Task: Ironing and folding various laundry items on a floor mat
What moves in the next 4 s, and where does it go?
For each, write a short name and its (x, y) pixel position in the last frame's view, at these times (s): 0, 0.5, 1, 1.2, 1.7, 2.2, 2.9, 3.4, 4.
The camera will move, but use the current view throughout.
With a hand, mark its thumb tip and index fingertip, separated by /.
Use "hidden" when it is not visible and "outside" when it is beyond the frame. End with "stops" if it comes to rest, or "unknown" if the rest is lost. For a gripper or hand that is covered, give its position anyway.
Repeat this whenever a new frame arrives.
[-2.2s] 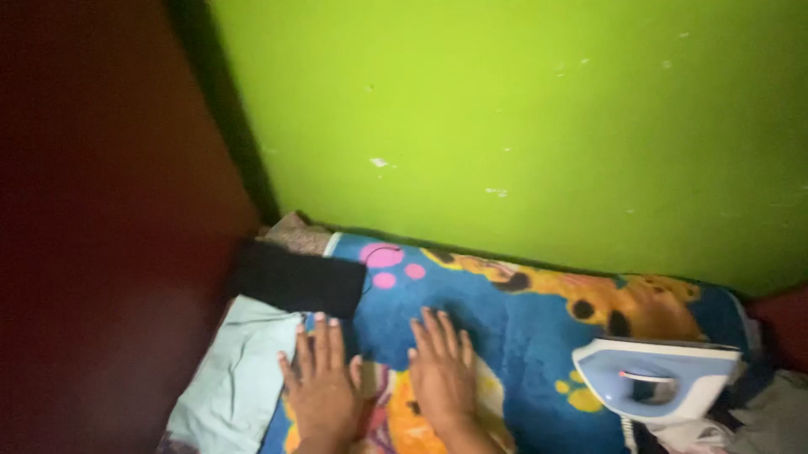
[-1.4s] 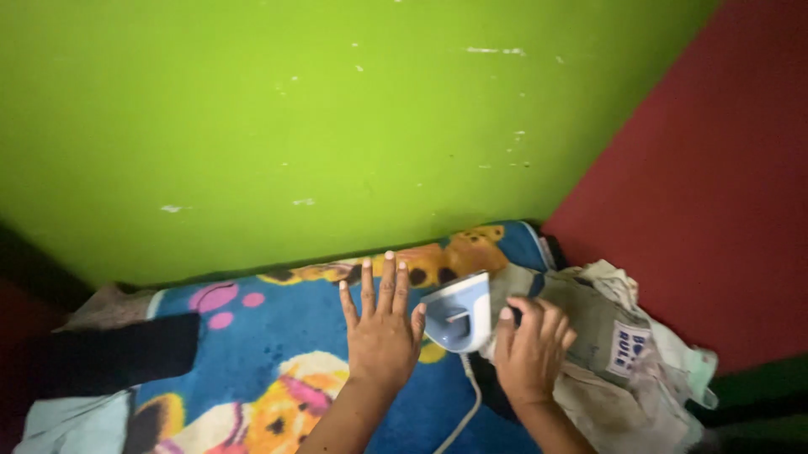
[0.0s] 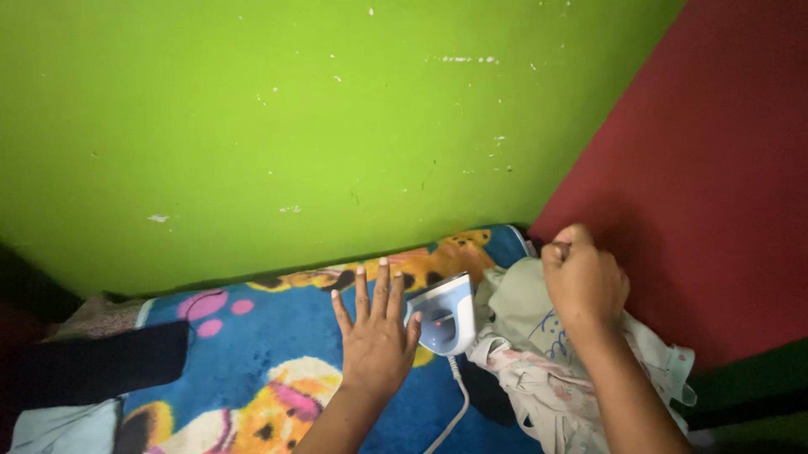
olive green T-shirt: (537, 315) (449, 360) (274, 329) (268, 337) (264, 332) (285, 384) (282, 391) stops
left hand: (416, 315)/(396, 273) (363, 341)/(351, 290) (253, 380)/(241, 360) (256, 405)/(237, 345) (217, 403)/(196, 376) (250, 434)/(239, 403) (252, 426)/(236, 377) (259, 426)/(237, 386) (233, 432)/(214, 390)
right hand: (557, 244)/(562, 245) (433, 249)/(437, 247) (316, 259)/(297, 255) (291, 253)/(270, 262) (325, 247)/(334, 259) (414, 345)/(422, 346) (451, 340)/(459, 334) (465, 317)/(480, 316) (468, 335)/(504, 334)

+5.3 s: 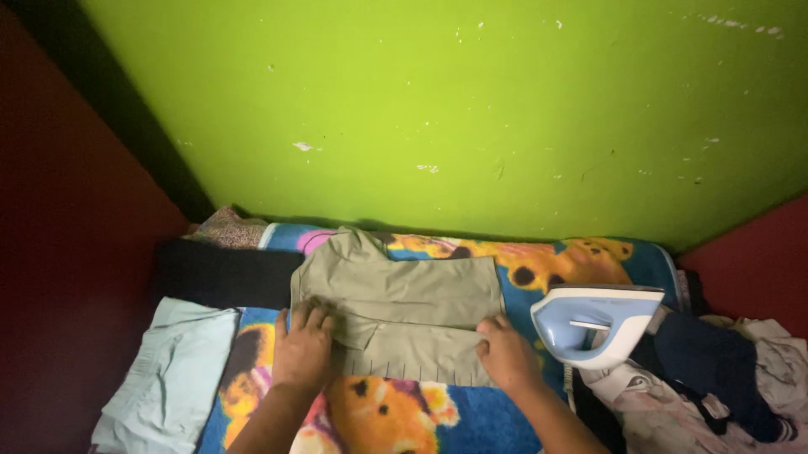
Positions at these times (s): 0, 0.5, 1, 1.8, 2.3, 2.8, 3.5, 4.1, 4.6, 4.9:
olive green T-shirt: (398, 315) (398, 325) (402, 353) (406, 360) (411, 338) (403, 342) stops
blue and white clothes iron: (596, 324) (596, 324) (596, 324) (596, 324) (596, 324) (596, 324) (587, 324) (449, 374) (470, 388) (384, 400)
left hand: (329, 343)/(332, 311) (340, 380)/(335, 367) (353, 427)/(327, 432) (344, 299)/(336, 280) (343, 272)/(332, 251) (375, 360)/(356, 316) (335, 373)/(312, 331) (310, 380)/(267, 352) (300, 385)/(266, 378) (281, 389)/(266, 382)
right hand: (483, 343)/(482, 332) (498, 365)/(491, 360) (507, 421)/(499, 424) (472, 297)/(489, 287) (498, 276)/(494, 273) (440, 356)/(456, 318) (571, 350)/(596, 343) (435, 359)/(451, 326) (456, 383)/(461, 353) (368, 404)/(379, 373)

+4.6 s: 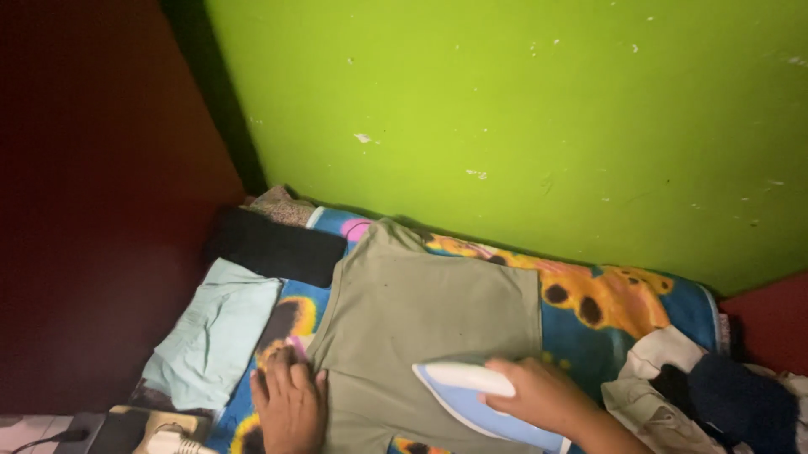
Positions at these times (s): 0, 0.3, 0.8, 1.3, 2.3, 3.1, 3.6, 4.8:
olive green T-shirt: (429, 340) (429, 340) (429, 340) (429, 340) (429, 340) (429, 340) (429, 340) (436, 358)
blue and white clothes iron: (492, 404) (410, 400) (485, 367) (396, 343) (404, 334) (597, 329) (633, 363) (635, 361)
left hand: (324, 373)/(294, 361) (307, 374)/(294, 364) (312, 364)/(293, 353) (356, 379)/(331, 331) (356, 379)/(335, 330) (353, 377)/(353, 332) (317, 388)/(343, 347) (312, 404)/(344, 369)
right hand: (480, 396)/(486, 369) (395, 401)/(407, 373) (477, 350)/(494, 331) (379, 325)/(402, 312) (392, 313)/(412, 298) (598, 326)/(623, 326) (614, 384)/(651, 396) outside/(523, 434)

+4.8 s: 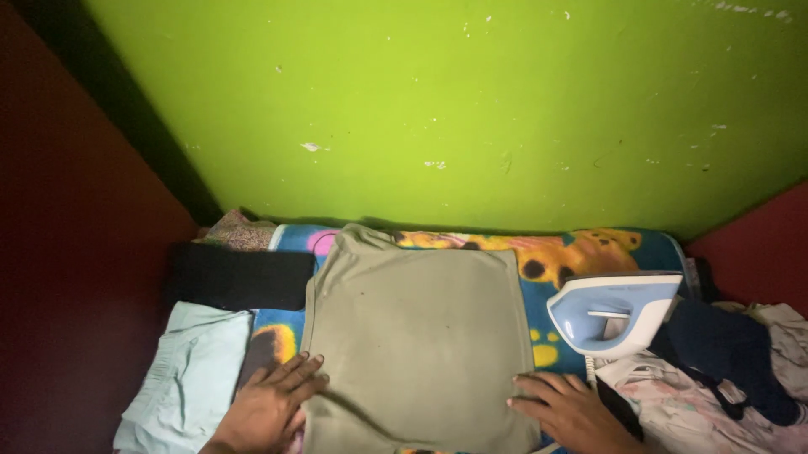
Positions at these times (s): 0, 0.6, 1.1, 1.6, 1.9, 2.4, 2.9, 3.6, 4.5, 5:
olive green T-shirt: (417, 347) (414, 311) (414, 316) (415, 343) (413, 342) (413, 340) (415, 343) (417, 342) (413, 345) (416, 337)
left hand: (300, 416)/(328, 375) (316, 328)/(313, 343) (312, 336)/(301, 352) (323, 400)/(338, 343) (316, 326)/(292, 315) (321, 363)/(306, 351) (379, 383)/(364, 337) (339, 374)/(332, 345) (353, 365)/(334, 322) (338, 290)/(323, 267)
right hand: (542, 424)/(514, 403) (517, 342)/(529, 349) (519, 336)/(525, 345) (515, 363)/(528, 369) (519, 361)/(529, 372) (520, 362)/(538, 358) (442, 387)/(447, 348) (382, 339)/(386, 314) (436, 364)/(441, 324) (474, 298)/(480, 268)

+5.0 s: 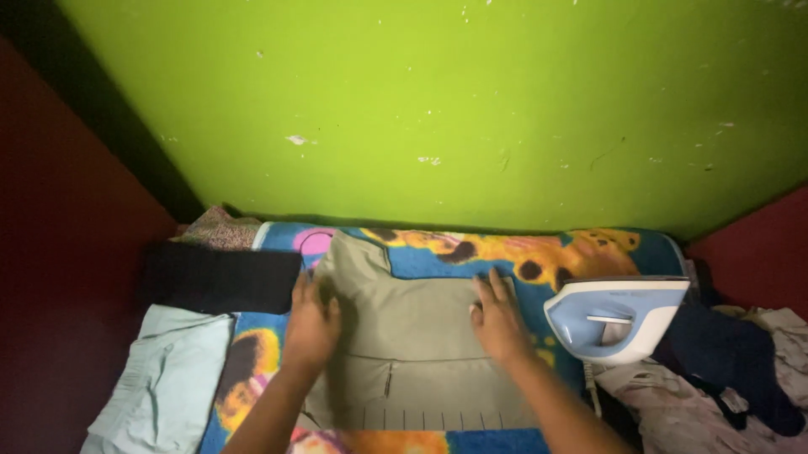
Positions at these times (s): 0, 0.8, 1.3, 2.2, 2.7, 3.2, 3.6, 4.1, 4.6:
olive green T-shirt: (414, 349) (413, 370) (413, 388) (414, 391) (413, 391) (414, 388) (418, 395) stops
blue and white clothes iron: (614, 319) (614, 319) (614, 319) (614, 319) (614, 319) (614, 319) (616, 322) (496, 340) (420, 395)
left hand: (332, 299)/(317, 274) (315, 318)/(322, 327) (310, 369)/(284, 355) (371, 390)/(368, 356) (357, 400)/(357, 376) (340, 372)/(333, 333) (335, 368)/(304, 353) (325, 381)/(309, 372) (301, 376)/(292, 369)
right hand: (475, 307)/(482, 276) (501, 336)/(503, 320) (509, 389)/(513, 376) (420, 397)/(422, 355) (496, 381)/(513, 350) (533, 379)/(561, 372) (598, 358)/(628, 355) (513, 330)/(522, 299) (413, 387)/(423, 356)

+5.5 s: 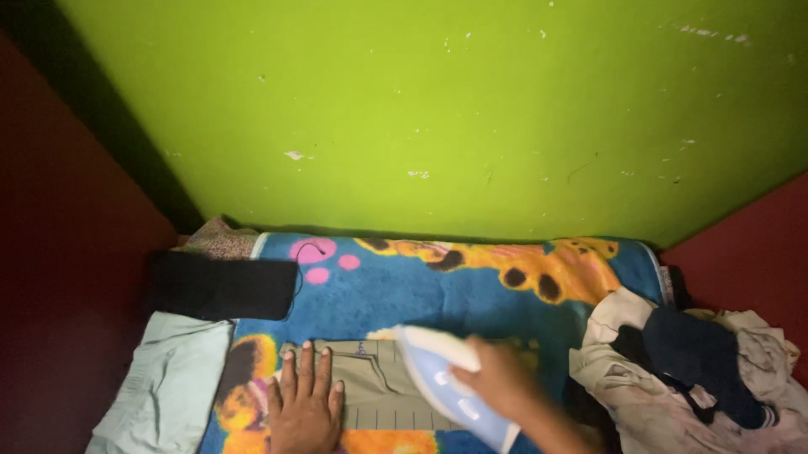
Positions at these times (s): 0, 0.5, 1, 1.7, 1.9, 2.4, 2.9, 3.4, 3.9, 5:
olive green T-shirt: (404, 385) (404, 385) (404, 385) (404, 385) (404, 385) (413, 385) (413, 383) (393, 373) (443, 370) (453, 377)
blue and white clothes iron: (457, 385) (481, 364) (530, 314) (573, 320) stops
left hand: (339, 384)/(323, 349) (339, 384)/(322, 348) (385, 402)/(384, 361) (355, 397)/(349, 358) (331, 390)/(305, 348) (325, 374)/(273, 384) (324, 369)/(311, 373) (315, 346)/(314, 343) (398, 344)/(395, 329) (417, 386)/(409, 345)
right hand: (452, 370)/(469, 351) (484, 352)/(500, 338) (531, 308)/(551, 297) (560, 342)/(586, 340) (561, 356)/(598, 369) (392, 392)/(408, 355) (374, 400)/(388, 357) (331, 411)/(352, 350) (432, 374)/(431, 353) (454, 353)/(469, 363)

